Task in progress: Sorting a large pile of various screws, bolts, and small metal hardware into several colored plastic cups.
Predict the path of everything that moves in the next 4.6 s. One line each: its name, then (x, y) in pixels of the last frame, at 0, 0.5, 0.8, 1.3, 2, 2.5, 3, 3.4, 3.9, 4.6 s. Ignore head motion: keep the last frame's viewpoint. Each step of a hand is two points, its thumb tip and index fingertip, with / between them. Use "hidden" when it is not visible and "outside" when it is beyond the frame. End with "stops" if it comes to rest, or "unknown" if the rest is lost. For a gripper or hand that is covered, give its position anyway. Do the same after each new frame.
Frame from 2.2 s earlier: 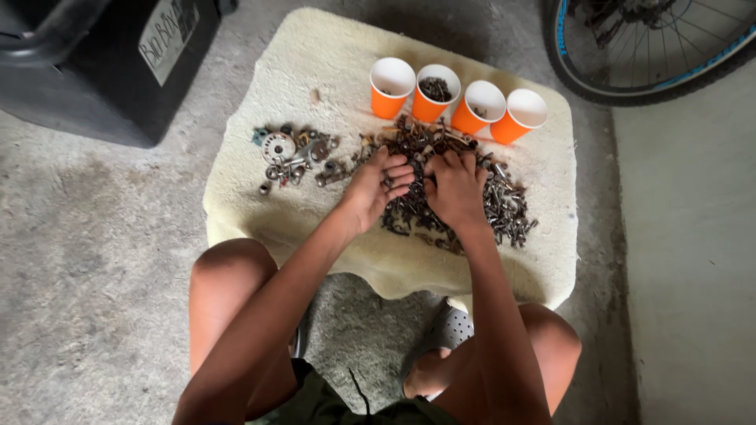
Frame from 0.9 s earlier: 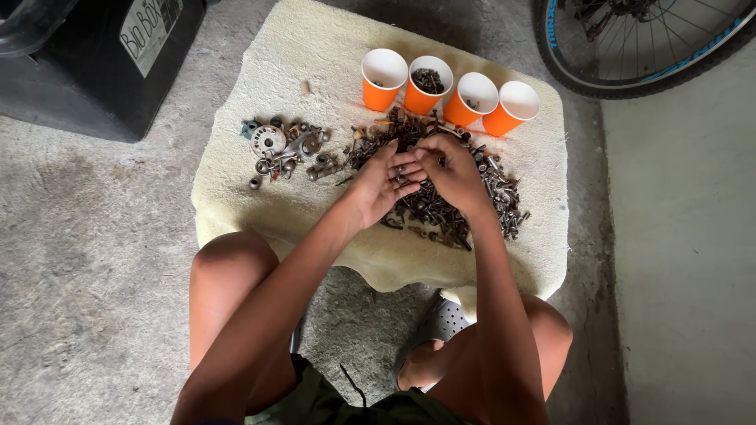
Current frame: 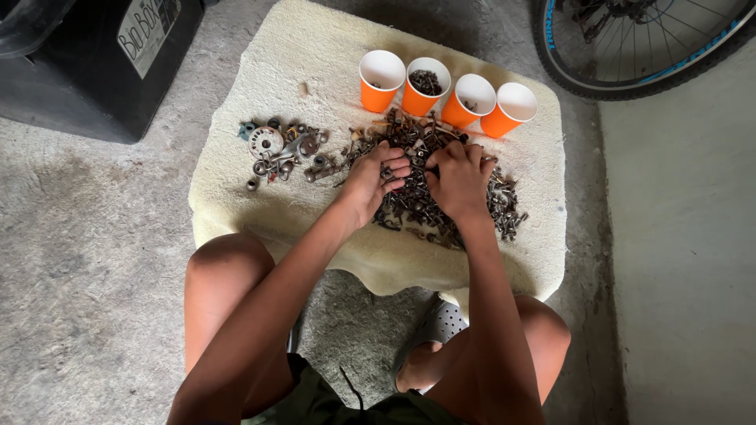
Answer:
right hand: (430, 178)/(432, 167) (417, 152)/(417, 145) (422, 165)/(428, 154) (430, 157)/(433, 148) (421, 164)/(423, 155) (429, 150)/(432, 143) (431, 153)/(432, 143) (440, 151)/(443, 139) (432, 150)/(431, 141) (430, 160)/(436, 150)

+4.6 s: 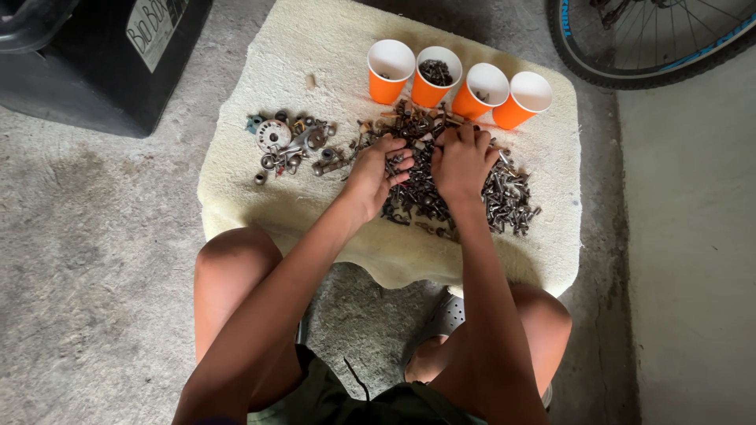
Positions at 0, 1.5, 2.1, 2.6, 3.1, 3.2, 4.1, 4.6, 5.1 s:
left hand: (389, 138)/(404, 142) (391, 130)/(411, 137) (394, 133)/(414, 140) (393, 133)/(409, 140) (392, 131)/(409, 138) (393, 133)/(409, 139) (377, 128)/(396, 134) stops
right hand: (438, 152)/(444, 142) (437, 172)/(440, 162) (435, 154)/(433, 148) (425, 178)/(424, 160) (428, 181)/(424, 160) (427, 181)/(422, 163) (417, 176)/(416, 164) (419, 176)/(416, 161) (419, 167)/(415, 158)

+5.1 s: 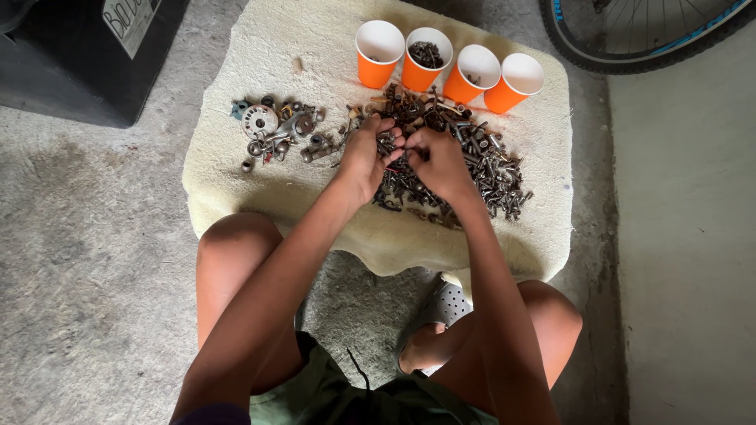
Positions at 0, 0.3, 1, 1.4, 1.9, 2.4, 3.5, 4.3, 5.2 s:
handful of small dark screws: (385, 143) (384, 143) (385, 146) (383, 142) (383, 142) (382, 141) (413, 146) (450, 124) (443, 55)
left hand: (374, 114)/(393, 122) (374, 114)/(391, 121) (382, 118)/(394, 124) (374, 114)/(390, 119) (375, 114)/(389, 120) (374, 112)/(389, 116) (409, 122)/(425, 110) (449, 163)/(439, 107) (431, 124)/(417, 83)
right hand: (411, 155)/(408, 146) (407, 163)/(404, 150) (400, 170)/(399, 155) (402, 171)/(394, 158) (402, 164)/(397, 156) (419, 151)/(418, 144) (432, 127)/(419, 126) (470, 105)/(451, 103) (496, 23)/(462, 50)

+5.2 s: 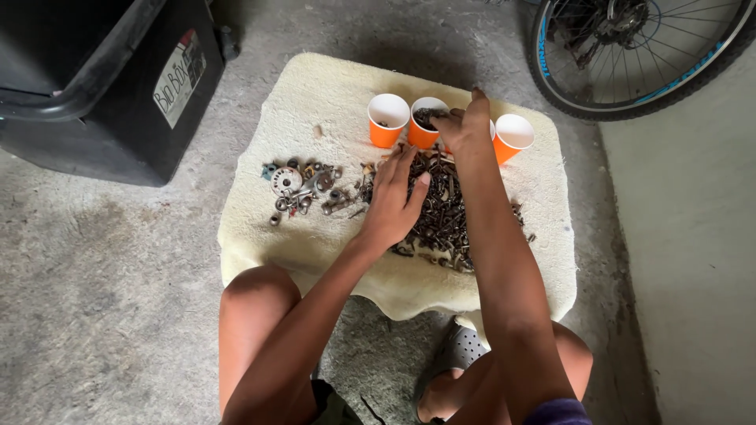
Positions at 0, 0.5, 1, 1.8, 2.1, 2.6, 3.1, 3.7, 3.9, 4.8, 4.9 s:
left hand: (425, 178)/(411, 144) (423, 174)/(413, 149) (413, 180)/(412, 161) (418, 190)/(419, 180) (418, 187)/(420, 179) (403, 184)/(407, 176) (410, 184)/(420, 181) (404, 183)/(406, 185) (406, 185)/(405, 185) (413, 185)/(417, 190) (415, 186)/(419, 191)
right hand: (480, 88)/(453, 110) (475, 115)/(458, 112) (468, 232)/(456, 218) (462, 225)/(453, 215) (441, 212)/(433, 196) (441, 213)/(435, 204) (431, 182)/(430, 175) (445, 202)/(436, 194) (443, 206)/(437, 197) (436, 204)/(437, 198) (435, 199)/(437, 195)

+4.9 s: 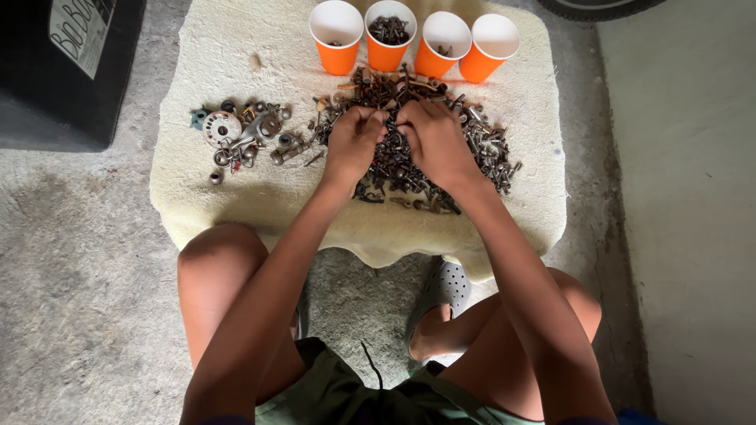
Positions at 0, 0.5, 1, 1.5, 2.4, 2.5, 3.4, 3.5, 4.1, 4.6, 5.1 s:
handful of dark metal bolts: (372, 126) (384, 129) (390, 136) (394, 137) (395, 146) (389, 143) (376, 142) (377, 141) (375, 140) (362, 133) (374, 133)
left hand: (381, 114)/(387, 119) (392, 117)/(388, 124) (400, 135)/(395, 134) (400, 138)/(395, 136) (408, 148)/(405, 144) (394, 142)/(393, 138) (382, 130)/(388, 137) (382, 130)/(388, 137) (380, 125)/(388, 132) (359, 113)/(373, 115) (374, 110)/(385, 114)
right hand: (405, 128)/(407, 122) (400, 131)/(403, 117) (406, 143)/(403, 125) (410, 143)/(404, 125) (414, 146)/(410, 141) (413, 144)/(412, 132) (416, 153)/(418, 130) (433, 150)/(423, 133) (428, 145)/(424, 133) (423, 128)/(419, 127) (441, 111)/(436, 106)

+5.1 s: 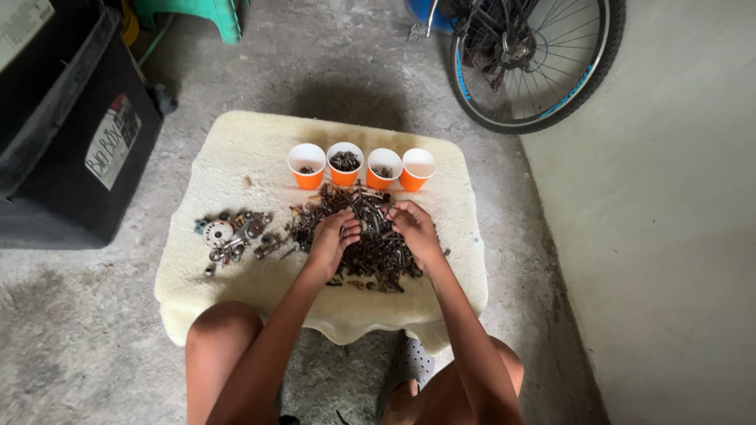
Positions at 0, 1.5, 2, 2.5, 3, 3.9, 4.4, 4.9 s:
right hand: (393, 214)/(389, 210) (379, 236)/(381, 226) (381, 233)/(382, 227) (386, 238)/(383, 227) (383, 235)/(385, 226) (379, 222)/(374, 220) (370, 222)/(370, 215) (370, 220)/(368, 202)

